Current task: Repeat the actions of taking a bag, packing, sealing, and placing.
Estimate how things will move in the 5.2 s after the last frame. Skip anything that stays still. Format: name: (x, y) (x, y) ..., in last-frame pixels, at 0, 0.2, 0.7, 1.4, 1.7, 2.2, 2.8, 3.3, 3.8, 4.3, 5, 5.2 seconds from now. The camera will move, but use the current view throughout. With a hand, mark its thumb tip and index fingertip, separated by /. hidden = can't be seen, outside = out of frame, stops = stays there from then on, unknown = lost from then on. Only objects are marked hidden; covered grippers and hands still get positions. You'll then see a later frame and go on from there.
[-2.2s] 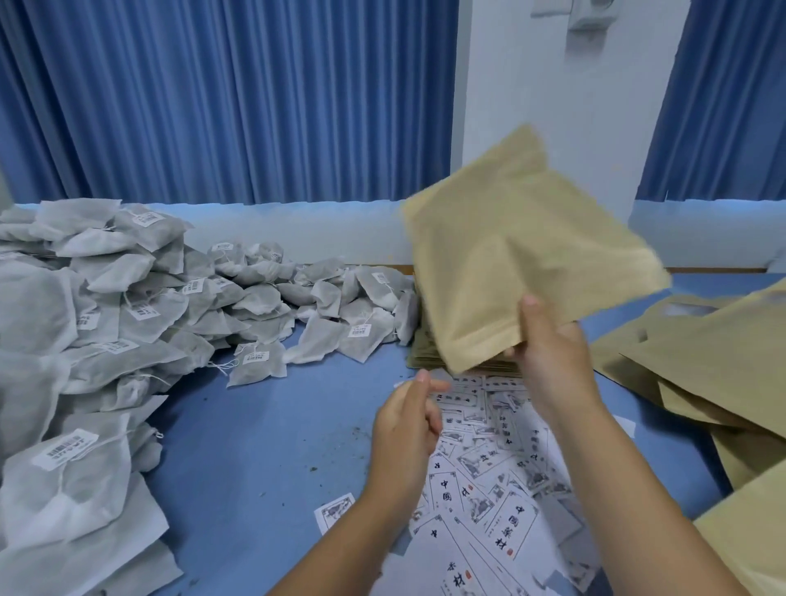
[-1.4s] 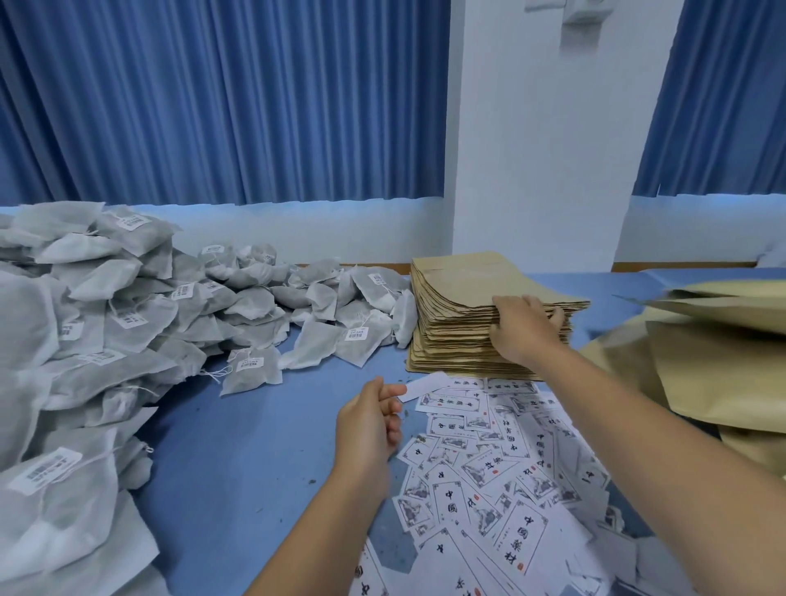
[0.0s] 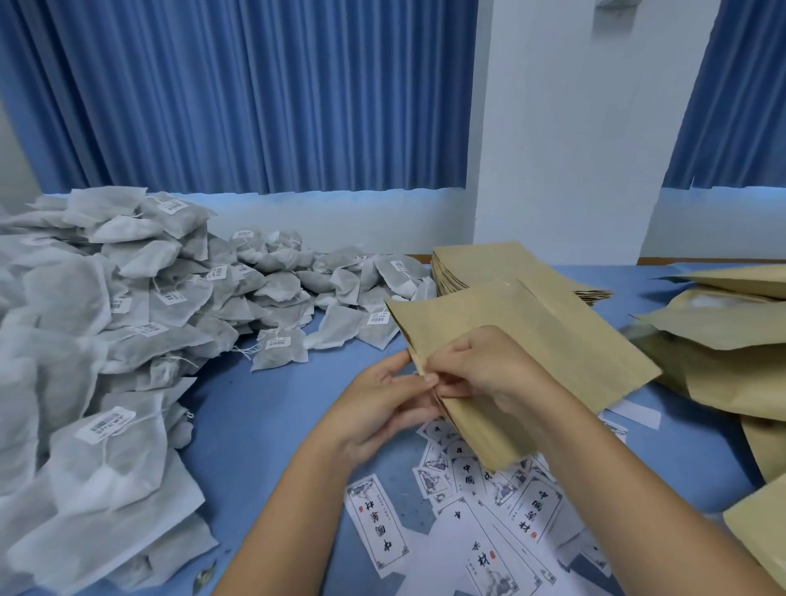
kraft paper pouch: (522, 356) (516, 383) (512, 390) (479, 386) (498, 408) (495, 390) (523, 410) (561, 431) (564, 430) (569, 412) (574, 413) (566, 422)
white herb sachet: hidden hidden hidden hidden hidden hidden hidden (420, 380) (432, 383) (448, 424) hidden hidden
white herb sachet: hidden hidden hidden hidden hidden hidden hidden hidden (339, 402) (339, 402) (389, 367) (443, 398)
left hand: (441, 380)/(445, 354) (402, 390)/(426, 367) (379, 397)/(400, 395) (347, 378)/(358, 374) (350, 331)/(338, 318) (420, 326)/(408, 291) (375, 346)/(365, 352) (396, 377)/(398, 374) (425, 354)/(419, 376) (456, 392)/(470, 405) (393, 349)/(382, 344) (449, 383)/(453, 388)
right hand: (425, 369)/(426, 377) (404, 367)/(404, 373) (402, 373)/(406, 392) (406, 350)/(413, 377) (413, 353)/(423, 389) (419, 357)/(437, 385) (434, 366)/(446, 390) (453, 380)/(474, 411) (457, 379)/(477, 411) (461, 369)/(482, 394) (467, 375)/(489, 402) (454, 367)/(475, 401)

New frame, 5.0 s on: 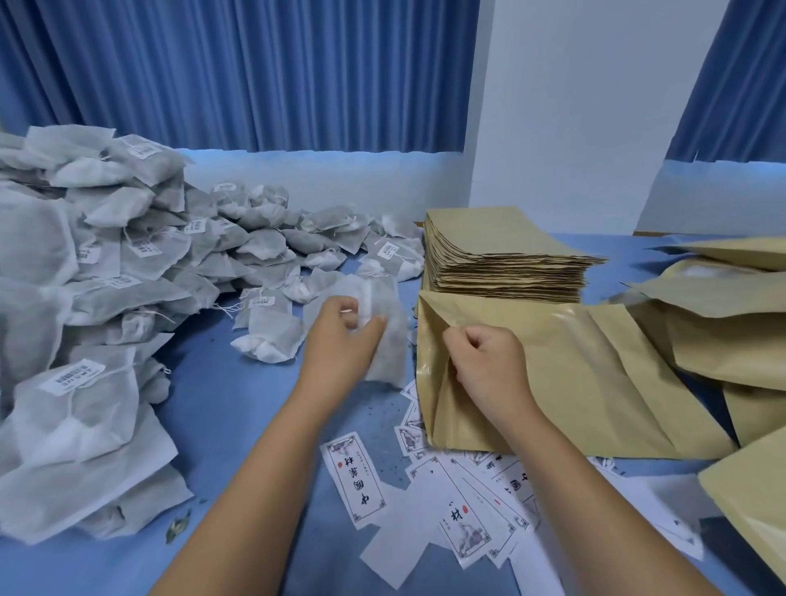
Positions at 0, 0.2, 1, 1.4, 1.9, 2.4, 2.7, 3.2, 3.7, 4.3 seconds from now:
kraft paper pouch: (559, 375) (550, 383) (569, 381) (557, 386) (562, 381) (569, 378) (574, 380) (575, 372) (587, 379) (588, 375)
white herb sachet: (372, 326) (427, 358) hidden hidden hidden hidden hidden hidden hidden hidden
white herb sachet: hidden (366, 336) (389, 331) hidden hidden hidden hidden hidden hidden hidden
white herb sachet: (327, 299) (327, 299) (327, 299) (327, 299) (351, 291) (374, 299) (428, 303) hidden hidden hidden
left hand: (378, 308)/(367, 303) (434, 344)/(438, 349) (389, 346)/(377, 338) (443, 371)/(450, 380) (375, 315)/(339, 292) (362, 292)/(345, 297) (397, 288)/(399, 295) (444, 370)/(466, 376) (444, 365)/(454, 363) (444, 405)/(423, 380)
right hand: (452, 337)/(473, 363) (439, 327)/(459, 361) (462, 335)/(482, 359) (444, 332)/(461, 361) (461, 324)/(476, 356) (465, 322)/(481, 353) (477, 314)/(491, 350) (454, 321)/(477, 358) (495, 298)/(510, 336) (504, 303)/(525, 331)

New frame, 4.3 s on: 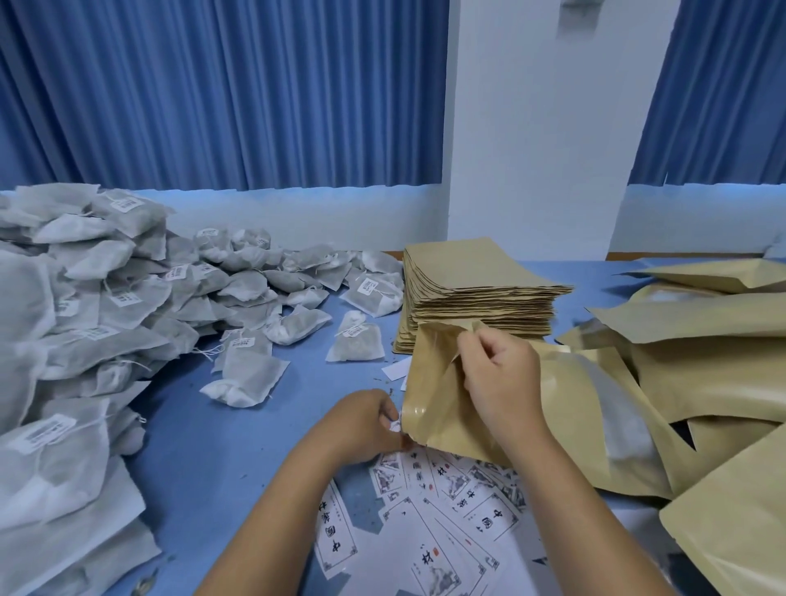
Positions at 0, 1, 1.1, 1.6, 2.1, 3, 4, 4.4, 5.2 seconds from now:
kraft paper pouch: (547, 408) (540, 412) (541, 412) (542, 411) (539, 413) (536, 413) (486, 405) (506, 405) (482, 386)
printed label card: hidden (385, 430) (386, 430) (381, 430) (360, 367) (418, 396) hidden hidden hidden
left hand: (418, 442)/(399, 417) (405, 441)/(396, 409) (409, 447)/(399, 411) (391, 434)/(369, 412) (368, 364)/(364, 384) (418, 385)/(426, 394) (405, 374)/(408, 392) (377, 353)/(373, 359) (407, 350)/(426, 357)
right hand: (466, 341)/(487, 367) (450, 353)/(471, 377) (450, 353)/(471, 377) (449, 352)/(473, 379) (449, 352)/(473, 378) (439, 349)/(464, 378) (398, 362)/(430, 395) (419, 355)/(448, 387) (417, 348)/(423, 357)

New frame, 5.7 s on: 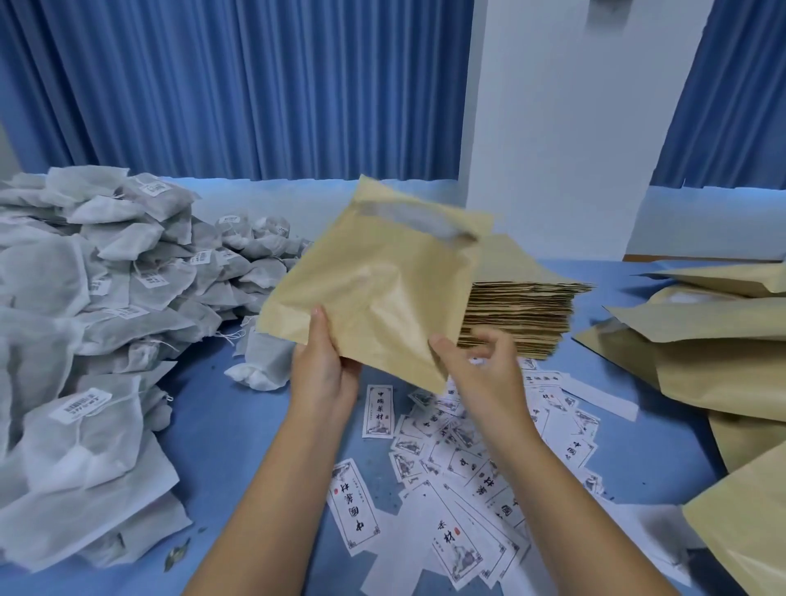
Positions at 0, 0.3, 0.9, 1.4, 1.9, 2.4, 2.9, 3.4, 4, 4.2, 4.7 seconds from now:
kraft paper pouch: (381, 283) (384, 324) (380, 334) (384, 334) (409, 328) (426, 322) (426, 324) (477, 314) (490, 307) (487, 306) (455, 310)
left hand: (323, 302)/(334, 295) (336, 323)/(355, 323) (418, 356)/(421, 385) (410, 356)/(415, 371) (408, 355)/(415, 372) (406, 347)/(419, 367) (407, 348)/(419, 372) (439, 322)/(447, 371) (431, 337)/(434, 360) (431, 344)/(433, 367) (385, 332)/(387, 369)
right hand: (432, 333)/(458, 333) (418, 366)/(415, 375) (438, 364)/(437, 373) (424, 356)/(427, 369) (436, 346)/(441, 366) (430, 334)/(438, 357) (432, 346)/(453, 378) (464, 325)/(475, 358) (457, 349)/(478, 382) (451, 344)/(462, 381) (459, 330)/(461, 363)

